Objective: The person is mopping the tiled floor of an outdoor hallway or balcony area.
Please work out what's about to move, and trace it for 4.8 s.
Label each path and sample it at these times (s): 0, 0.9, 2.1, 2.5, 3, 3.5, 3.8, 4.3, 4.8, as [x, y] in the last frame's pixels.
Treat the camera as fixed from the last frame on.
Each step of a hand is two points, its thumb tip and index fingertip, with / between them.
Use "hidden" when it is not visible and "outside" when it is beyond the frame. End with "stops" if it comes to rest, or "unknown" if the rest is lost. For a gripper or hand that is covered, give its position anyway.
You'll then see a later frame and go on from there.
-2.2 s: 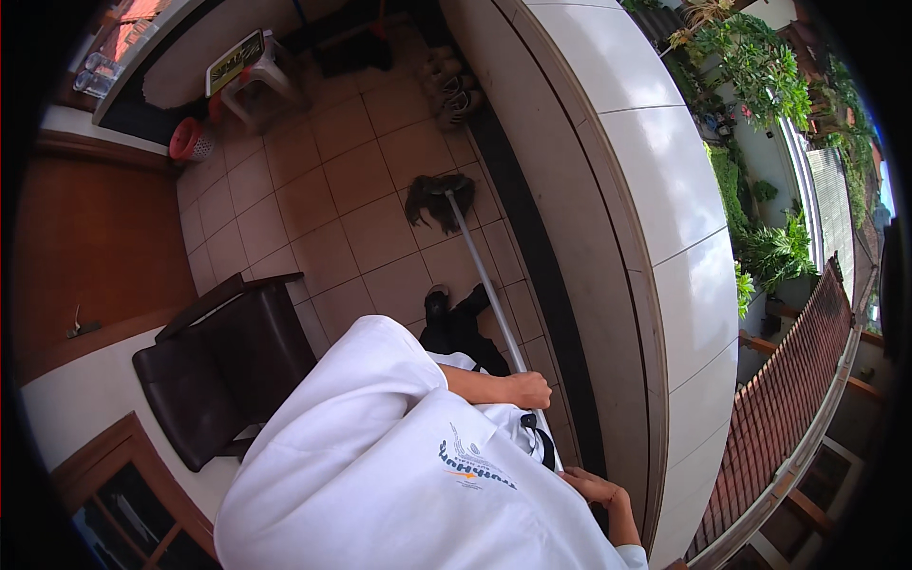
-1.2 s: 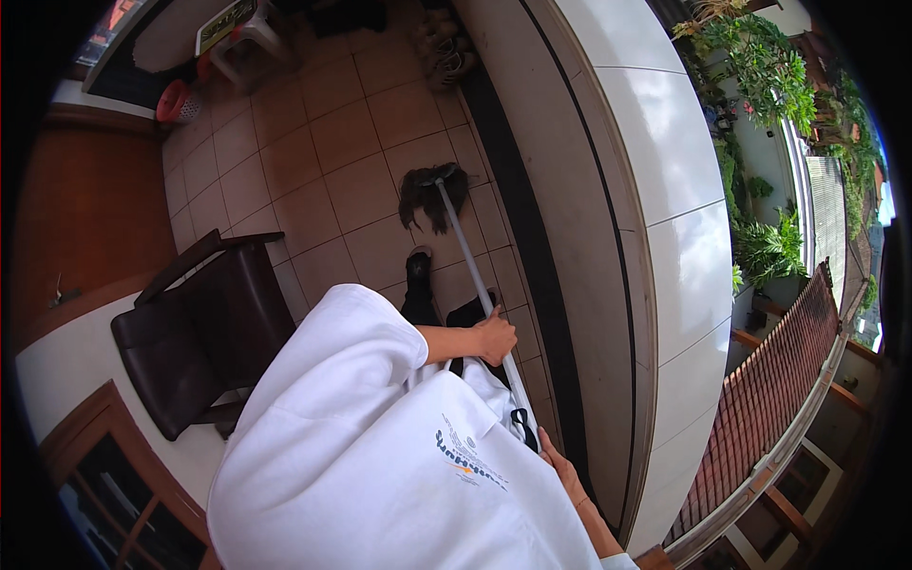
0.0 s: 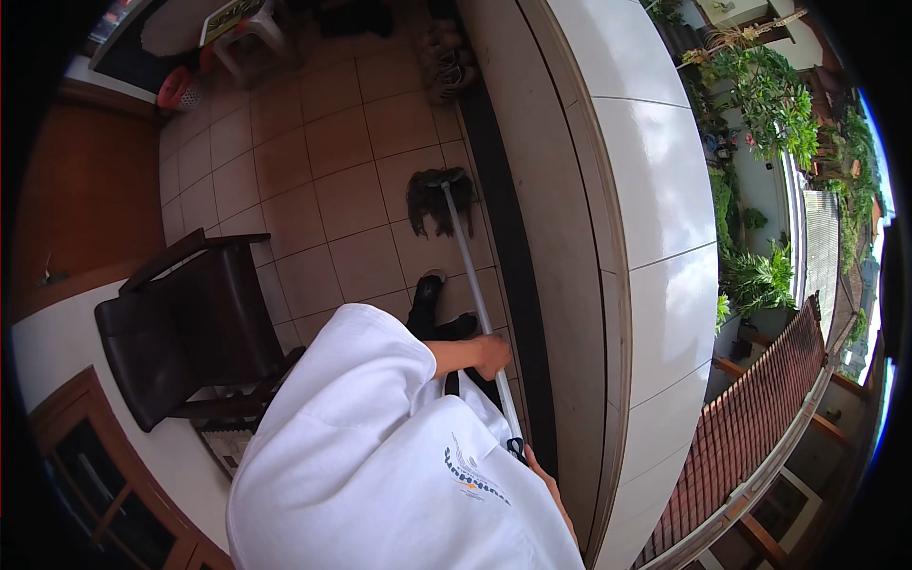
string mop with grey handle: [473, 282] [508, 347] [507, 357] [517, 387] [502, 356] [515, 417] [525, 437] [508, 386] [484, 430]
left hand: [488, 371]/[490, 365] [523, 430]/[528, 421] [520, 424]/[525, 415] [530, 430]/[536, 417] [501, 383]/[509, 364] [523, 478]/[533, 460] [529, 490]/[540, 471] [511, 406]/[513, 392] [500, 493]/[507, 482]
right hand: [528, 467]/[525, 450] [568, 507]/[566, 492] [554, 500]/[554, 484] [560, 504]/[558, 490] [531, 454]/[529, 438] [551, 537]/[551, 524] [561, 548]/[561, 535] [537, 476]/[535, 461] [520, 545]/[522, 532]

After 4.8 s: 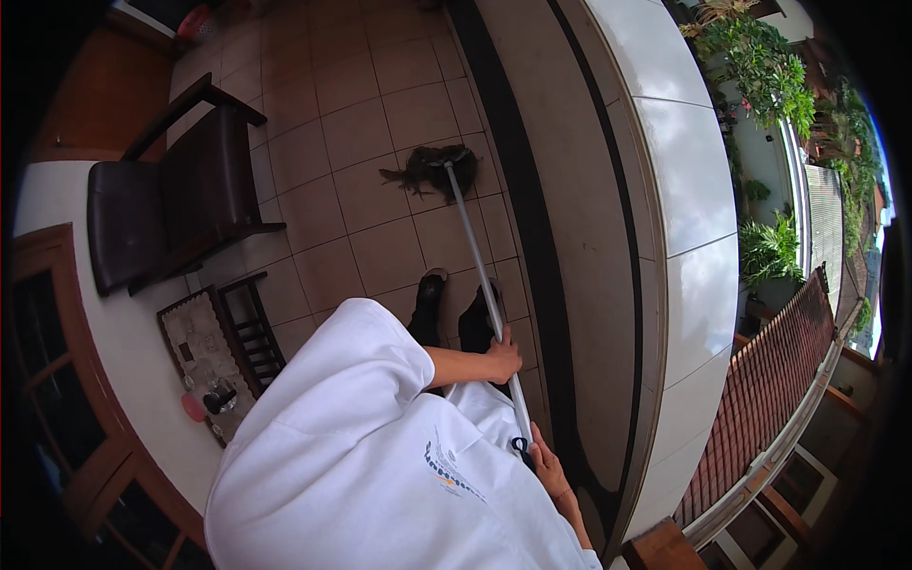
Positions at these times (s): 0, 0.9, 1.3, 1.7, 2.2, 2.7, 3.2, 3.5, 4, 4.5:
string mop with grey handle: [477, 261] [450, 245] [456, 318] [433, 259] [376, 145] [384, 210] [385, 270] [349, 214] [312, 172] [338, 285]
left hand: [502, 374]/[511, 361] [466, 305]/[472, 288] [482, 401]/[487, 382] [461, 335]/[469, 322] [405, 200]/[409, 187] [415, 293]/[414, 280] [419, 382]/[435, 350] [394, 300]/[393, 258] [348, 237]/[350, 203] [380, 402]/[396, 381]
right hand: [534, 443]/[535, 422] [496, 380]/[496, 362] [516, 469]/[516, 449] [497, 410]/[496, 390] [422, 256]/[426, 243] [438, 372]/[441, 351] [458, 448]/[459, 426] [414, 359]/[416, 337] [342, 287]/[349, 269] [401, 471]/[407, 448]

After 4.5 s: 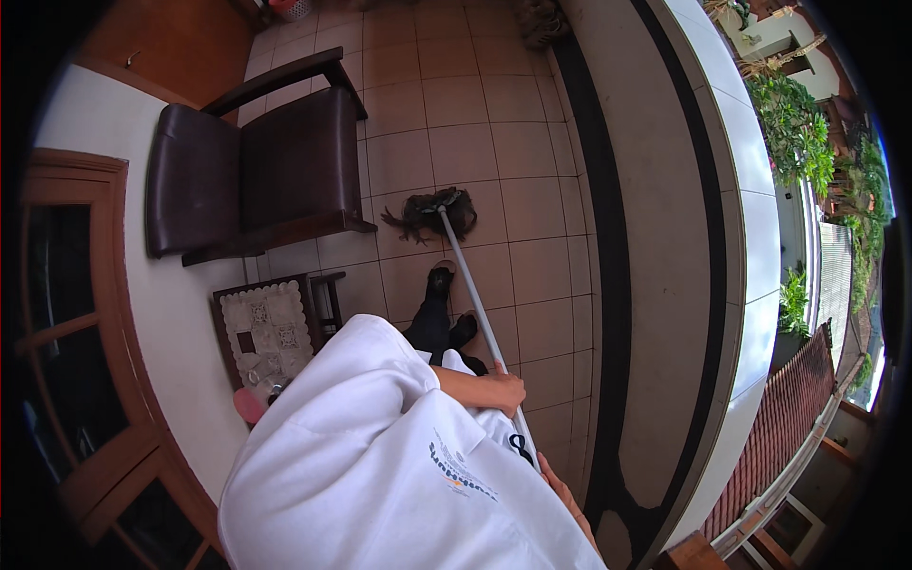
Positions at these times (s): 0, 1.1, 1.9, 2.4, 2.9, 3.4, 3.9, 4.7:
string mop with grey handle: [476, 299] [407, 199] [433, 327] [394, 223] [423, 290] [465, 385] [422, 357] [463, 405]
left hand: [500, 414]/[511, 394] [427, 262]/[429, 228] [454, 428]/[470, 400] [410, 283]/[417, 240] [450, 374]/[451, 330] [505, 474]/[514, 438] [473, 428]/[473, 393] [508, 458]/[504, 426]
right hand: [540, 474]/[541, 453] [440, 314]/[443, 298] [490, 492]/[492, 474] [429, 336]/[433, 318] [480, 430]/[481, 411] [552, 521]/[550, 503] [514, 484]/[513, 465] [547, 504]/[544, 487]

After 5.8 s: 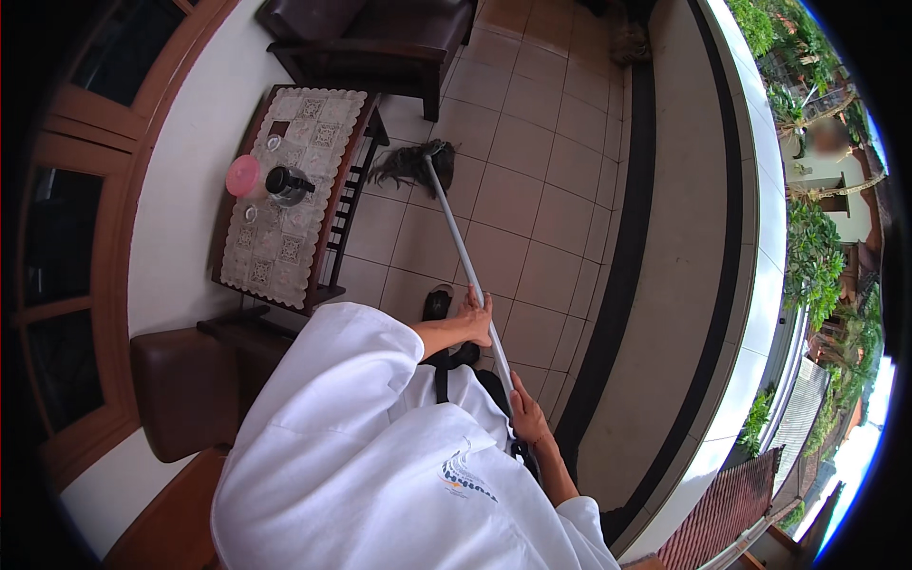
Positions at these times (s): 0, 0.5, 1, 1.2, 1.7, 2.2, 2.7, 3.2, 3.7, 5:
string mop with grey handle: [462, 249] [493, 338] [484, 247] [486, 219] [503, 321] [518, 366] [539, 279] [548, 349] [554, 406] [575, 407]
left hand: [481, 343]/[485, 294] [506, 453]/[516, 413] [482, 314]/[493, 271] [482, 274]/[488, 237] [493, 428]/[502, 409] [495, 455]/[512, 446] [517, 335]/[525, 313] [515, 434]/[533, 408] [518, 483]/[531, 472] [536, 498]/[546, 472]
right hand: [516, 395]/[515, 378] [534, 503]/[534, 486] [512, 372]/[512, 357] [509, 328]/[509, 314] [517, 487]/[521, 470] [515, 520]/[518, 505] [543, 394]/[544, 380] [536, 486]/[538, 472] [537, 534]/[540, 521] [559, 536]/[560, 523]

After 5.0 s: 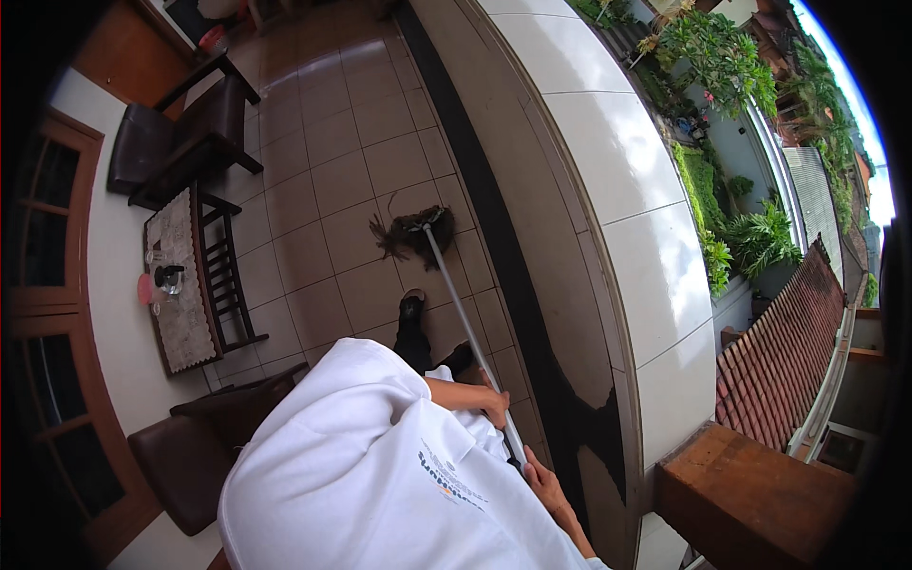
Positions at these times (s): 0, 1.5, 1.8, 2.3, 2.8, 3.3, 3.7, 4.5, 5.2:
string mop with grey handle: [459, 306] [486, 279] [487, 299] [428, 208] [436, 161] [469, 211] [506, 318] [477, 259] [520, 396]
left hand: [495, 430]/[500, 397] [508, 382]/[512, 345] [526, 408]/[526, 390] [462, 272]/[447, 234] [458, 224]/[455, 188] [487, 287]/[490, 249] [545, 436]/[536, 421] [490, 323]/[488, 279] [546, 484]/[544, 465]
right hand: [527, 464]/[526, 447] [545, 422]/[544, 404] [569, 446]/[566, 428] [493, 289]/[489, 279] [492, 225]/[489, 227] [523, 315]/[520, 312] [576, 472]/[573, 462] [519, 351]/[516, 343] [569, 522]/[567, 512]

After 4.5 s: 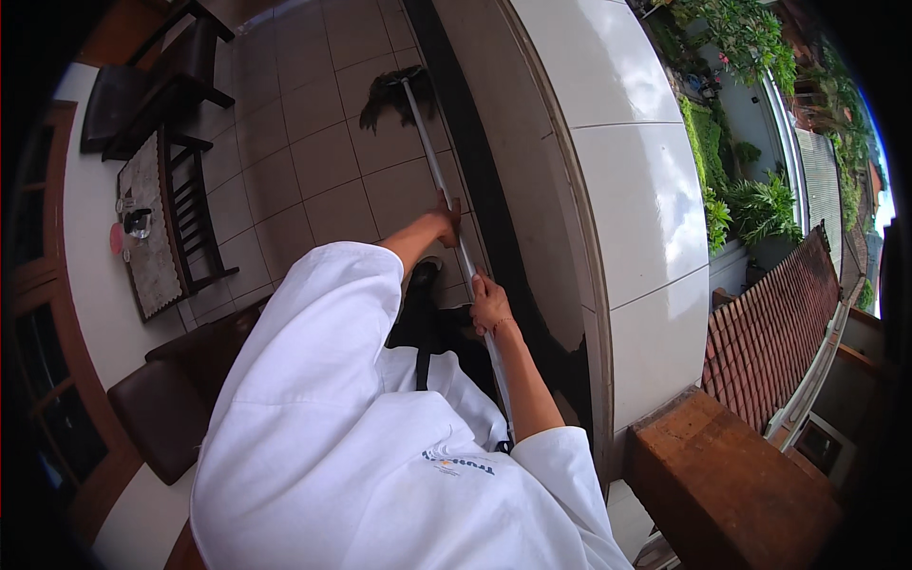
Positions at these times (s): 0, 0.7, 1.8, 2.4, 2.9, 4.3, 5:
string mop with grey handle: [436, 174] [482, 330] [466, 277] [503, 412] [487, 383] [478, 412] [403, 309]
left hand: [450, 246]/[452, 198] [508, 431]/[509, 409] [484, 335]/[481, 297] [523, 505]/[534, 492] [512, 440]/[513, 430] [494, 474]/[518, 467] [429, 365]/[432, 354]
right hand: [476, 277]/[475, 268] [530, 476]/[530, 464] [509, 381]/[507, 368] [552, 539]/[553, 528] [543, 488]/[542, 475] [540, 537]/[539, 525] [461, 438]/[461, 422]

